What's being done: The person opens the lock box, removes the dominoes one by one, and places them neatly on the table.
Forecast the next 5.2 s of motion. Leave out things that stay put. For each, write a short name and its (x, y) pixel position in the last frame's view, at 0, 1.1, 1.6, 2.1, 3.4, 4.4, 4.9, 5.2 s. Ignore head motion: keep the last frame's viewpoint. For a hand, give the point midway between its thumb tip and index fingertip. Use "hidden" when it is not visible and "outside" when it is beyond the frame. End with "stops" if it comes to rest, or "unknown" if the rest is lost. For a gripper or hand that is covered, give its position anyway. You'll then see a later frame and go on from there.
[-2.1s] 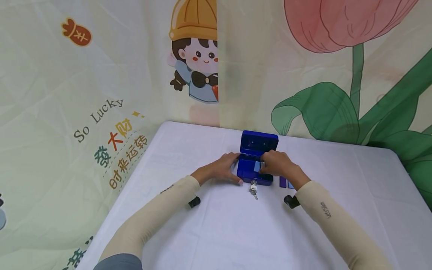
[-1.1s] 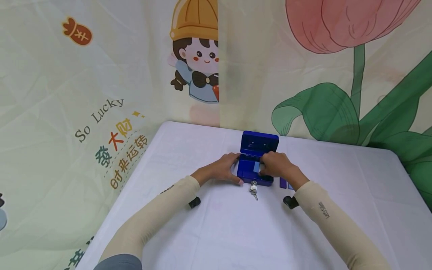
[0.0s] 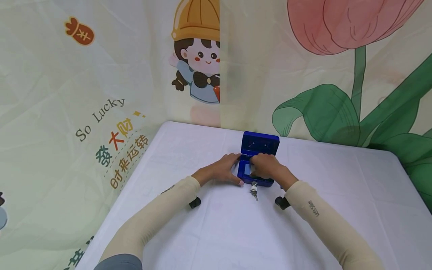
white domino: hidden hidden (246, 169) (247, 169) (250, 167) (257, 167) (263, 169) (266, 169)
right hand: (238, 170) (232, 169) (233, 171) (233, 171) (236, 170) (242, 170) (248, 171) (252, 171)

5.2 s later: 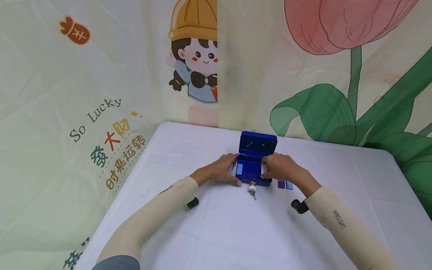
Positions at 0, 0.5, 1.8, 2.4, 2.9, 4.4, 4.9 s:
white domino: (264, 168) (272, 168) (292, 177) (299, 181) stops
right hand: (250, 171) (257, 170) (277, 179) (283, 183) (282, 185) (249, 169) (236, 168)

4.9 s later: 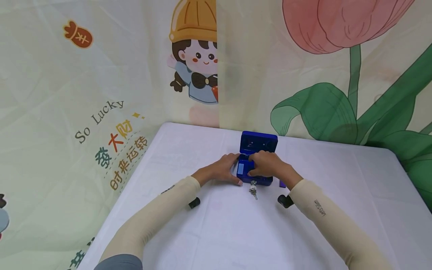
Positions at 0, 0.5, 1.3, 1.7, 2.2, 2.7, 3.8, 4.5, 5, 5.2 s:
light blue domino: (240, 169) (240, 169) (242, 168) (243, 168) (246, 168) (250, 166) (262, 166) (279, 170) (295, 172) (300, 174)
right hand: (237, 168) (231, 169) (228, 169) (231, 170) (233, 169) (236, 168) (250, 167) (266, 171) (281, 173) (285, 175)

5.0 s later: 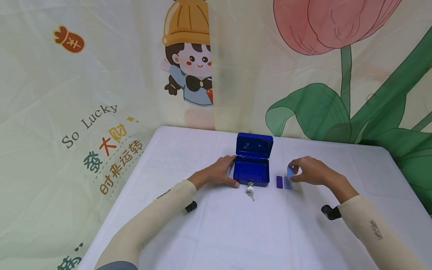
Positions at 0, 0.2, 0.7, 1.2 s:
light blue domino: (290, 173) (296, 175) (303, 180) (305, 183)
right hand: (276, 174) (281, 176) (290, 181) (290, 184)

